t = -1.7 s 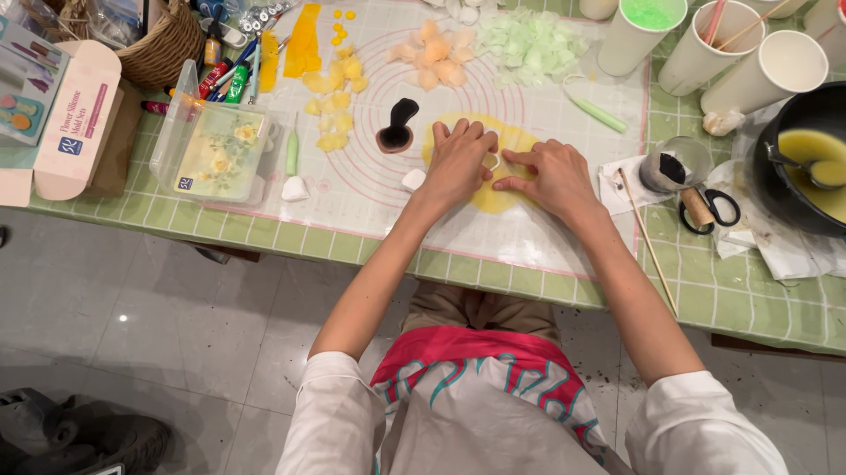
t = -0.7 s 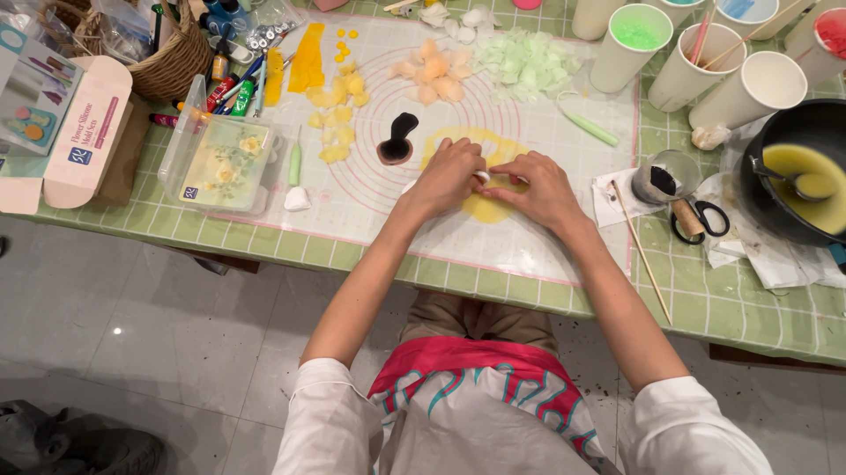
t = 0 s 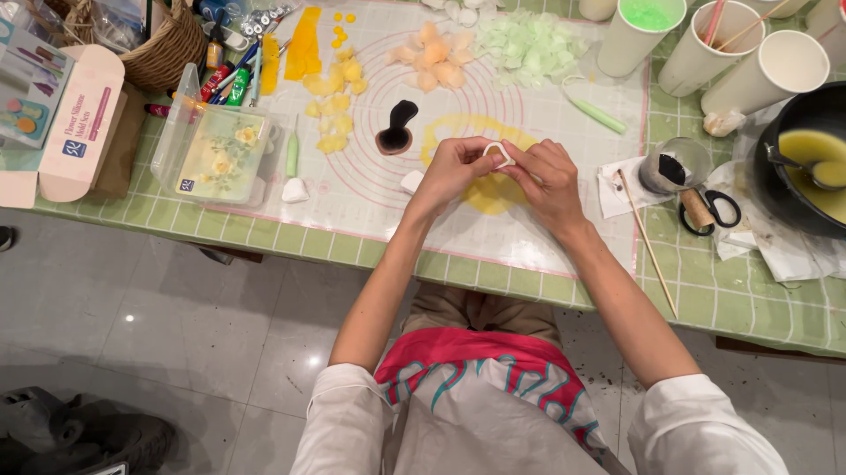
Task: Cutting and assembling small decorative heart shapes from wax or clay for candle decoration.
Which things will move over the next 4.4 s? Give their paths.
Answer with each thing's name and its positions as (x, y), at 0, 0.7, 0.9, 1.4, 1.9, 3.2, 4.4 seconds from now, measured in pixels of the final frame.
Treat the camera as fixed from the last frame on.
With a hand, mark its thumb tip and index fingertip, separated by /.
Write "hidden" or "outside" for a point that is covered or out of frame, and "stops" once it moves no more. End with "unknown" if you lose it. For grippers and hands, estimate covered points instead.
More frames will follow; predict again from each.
white heart-shaped outline cutter: (498, 156) (489, 165) (487, 167) (469, 169) (440, 217) stops
white silicone petal mold base: hidden hidden (534, 176) (530, 174) (535, 172) (519, 167) (504, 160)
white silicone petal mold top: (412, 181) (412, 181) (412, 181) (412, 181) (412, 181) (412, 181) (407, 163)
thin yellow wax petal: (498, 157) (491, 165) (488, 167) hidden hidden (516, 165) (505, 159)
left hand: (500, 158)/(506, 158) (494, 165)/(501, 164) (491, 167)/(491, 159) (469, 167)/(477, 158) (453, 164)/(456, 152) (513, 165)/(510, 147) (418, 169)/(419, 157)
right hand: (501, 171)/(504, 142) (496, 180)/(499, 150) (502, 176)/(504, 161) (502, 172)/(500, 175) (507, 164)/(502, 165) (533, 144)/(502, 132) (525, 149)/(498, 141)

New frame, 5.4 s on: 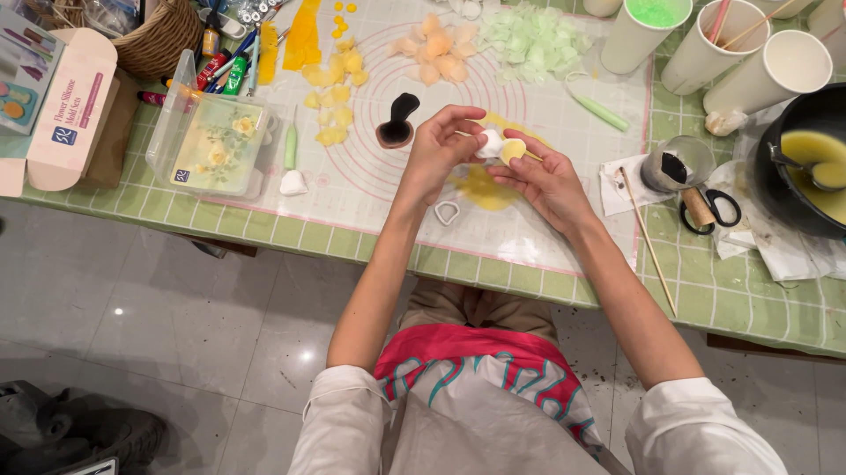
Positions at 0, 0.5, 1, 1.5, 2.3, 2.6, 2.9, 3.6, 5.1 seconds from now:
white silicone petal mold base: (513, 153) (516, 151) (513, 150) (513, 153) (530, 148) (541, 154) (539, 158) (547, 156) (518, 159)
white silicone petal mold top: (489, 142) (489, 138) (507, 144) (510, 147) (529, 142) (541, 146) (539, 151) (547, 149) hidden
left hand: (482, 141)/(483, 118) (482, 157)/(489, 124) (509, 141)/(504, 134) (513, 138)/(507, 135) (537, 158)/(527, 123) (544, 153)/(542, 136) (537, 153)/(543, 141) (546, 155)/(544, 142) (456, 147)/(456, 137)
right hand: (517, 158)/(505, 132) (521, 156)/(509, 131) (518, 157)/(505, 131) (525, 150)/(504, 131) (537, 149)/(519, 131) (544, 156)/(535, 139) (542, 160)/(540, 140) (560, 153)/(542, 142) (539, 154)/(506, 148)

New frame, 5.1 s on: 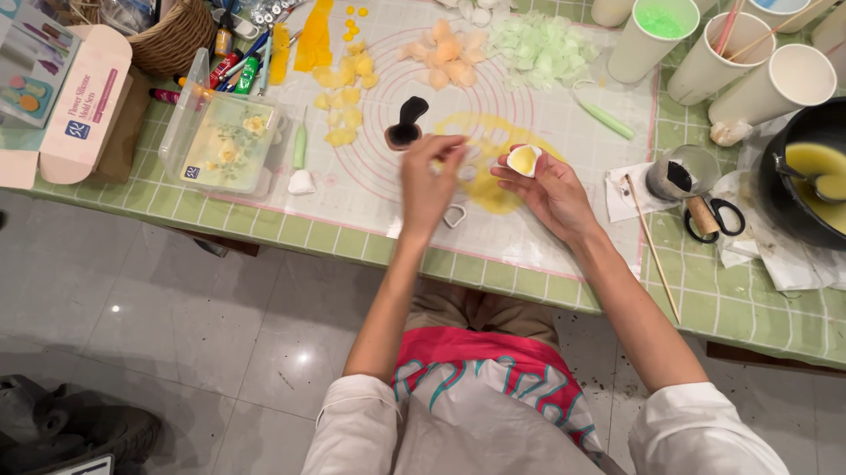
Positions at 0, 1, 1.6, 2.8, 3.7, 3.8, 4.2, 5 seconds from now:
white heart-shaped outline cutter: (453, 215) (453, 215) (453, 215) (453, 215) (478, 190) (491, 188) (494, 186) (498, 192)
white silicone petal mold base: (524, 161) (540, 187) (553, 180) (553, 177) (581, 167) (562, 179) (538, 193) (522, 204)
thin yellow wax petal: (522, 160) (508, 158) (519, 155) (377, 151) (370, 153) stops
left hand: (463, 148)/(463, 138) (502, 147)/(491, 154) (512, 150)/(504, 153) (373, 146)/(365, 146) (480, 211)/(471, 184) (494, 205)/(487, 179) (495, 202)/(491, 179) (501, 203)/(490, 184)
right hand: (544, 156)/(511, 151) (508, 178)/(517, 157) (525, 163)/(536, 148) (552, 157)/(537, 141) (552, 155)/(547, 149) (527, 175)/(524, 163) (506, 198)/(503, 176) (510, 202)/(515, 206)

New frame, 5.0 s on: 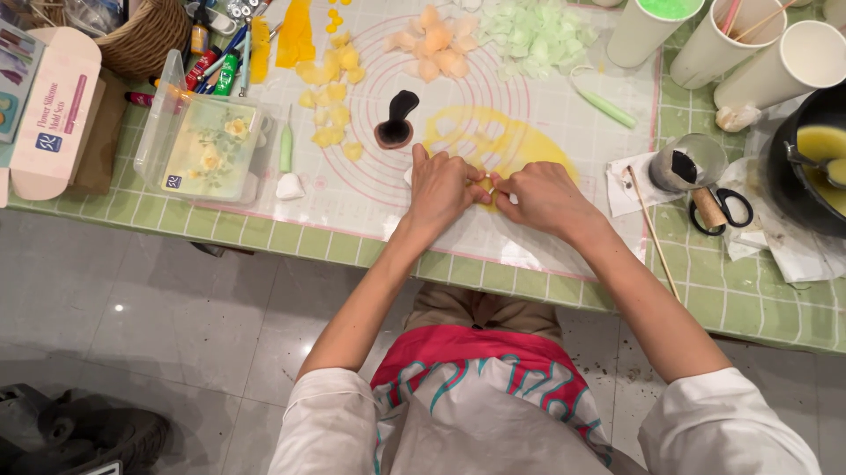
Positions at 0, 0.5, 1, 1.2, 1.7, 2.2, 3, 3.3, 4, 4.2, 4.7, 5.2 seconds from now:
white heart-shaped outline cutter: (486, 189) (484, 186) (487, 184) (485, 183) (485, 188) (487, 185) (515, 150) (511, 160) (468, 170) (455, 210) stops
white silicone petal mold base: (513, 198) (510, 206) (536, 197) (534, 197) (533, 198) (534, 199) (560, 175) (557, 184) (552, 169) (552, 170) (520, 168) (519, 176)
thin yellow wax petal: hidden hidden (486, 184) (486, 184) hidden hidden (514, 151) (509, 161) (486, 161) (489, 159) (495, 155) (517, 176)
left hand: (491, 198)/(479, 179) (489, 197)/(478, 177) (491, 199)/(483, 178) (490, 201)/(482, 178) (484, 203)/(488, 189) (482, 197)/(482, 190) (516, 150)/(517, 138) (513, 159)/(519, 146) (467, 164)/(474, 155) (448, 198)/(457, 186) (488, 155)/(485, 154) (514, 173)/(507, 169)
right hand: (500, 197)/(506, 200) (499, 202)/(497, 191) (505, 208)/(504, 177) (503, 208)/(502, 176) (504, 208)/(504, 176) (505, 206)/(505, 174) (522, 160)/(525, 130) (520, 171)/(520, 145) (518, 159)/(512, 168) (519, 158)/(512, 168) (535, 152)/(506, 139) (530, 159)/(498, 132)

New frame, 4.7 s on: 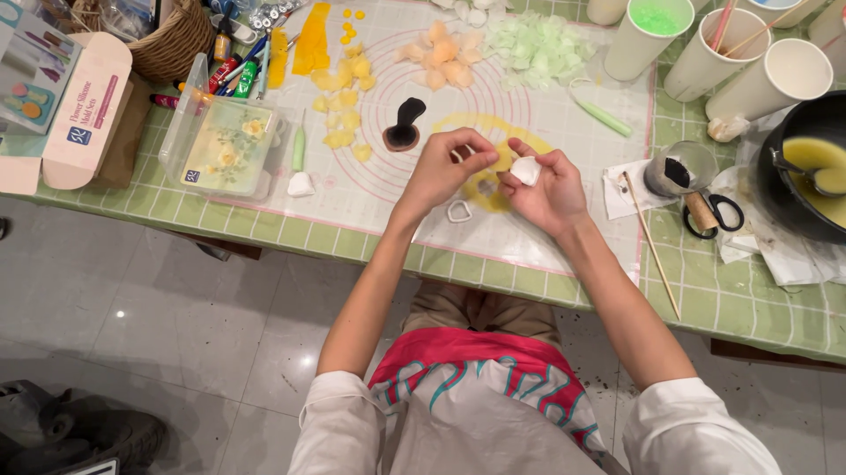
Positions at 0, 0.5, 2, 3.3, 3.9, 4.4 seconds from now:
white silicone petal mold base: (525, 170) (523, 178) (529, 173) (512, 157) (518, 151) (520, 152)
white silicone petal mold top: (424, 174) (424, 174) (424, 174) hidden (493, 150) (519, 147)
thin yellow wax petal: (501, 156) (522, 177) (530, 170) (513, 156) (518, 151) hidden
left hand: (494, 155)/(491, 155) (518, 174)/(512, 170) (532, 178)/(527, 159) (457, 135)/(463, 126) (497, 167)/(498, 132) (524, 165)/(525, 118)

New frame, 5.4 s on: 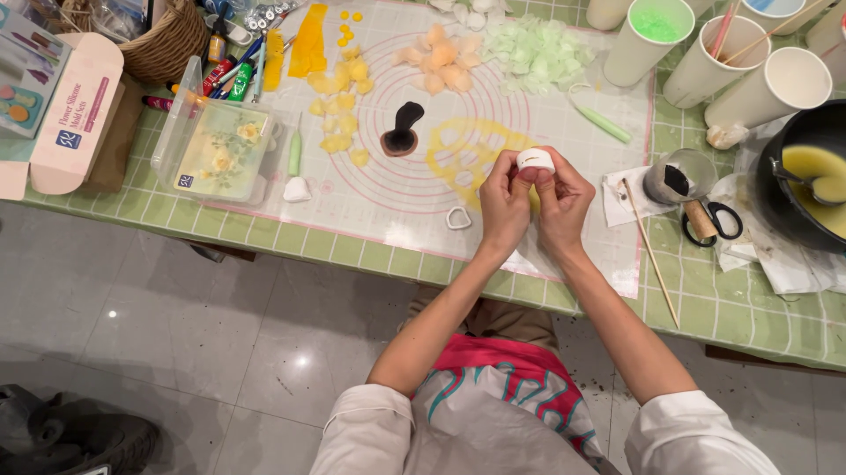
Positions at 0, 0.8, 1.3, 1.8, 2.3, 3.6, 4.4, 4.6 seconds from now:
white silicone petal mold base: (535, 165) (526, 176) (537, 164) (535, 154) (515, 169) (523, 172) (526, 170) (528, 164)
white silicone petal mold top: (535, 157) (524, 169) (536, 156) (534, 146) (504, 171) (414, 194) stops
thin yellow wax petal: hidden hidden hidden hidden hidden (521, 169) (518, 168) (499, 155)
left hand: (535, 163)/(532, 166) (524, 164)/(534, 153) (546, 175)/(546, 138) (532, 154)/(529, 117) (500, 161)/(500, 152) (517, 185)/(509, 158) (507, 171)/(507, 168) (488, 159)/(488, 159)
right hand: (538, 167)/(535, 148) (527, 178)/(530, 157) (542, 167)/(535, 144) (546, 159)/(533, 132) (527, 165)/(502, 149) (547, 167)/(524, 152) stops

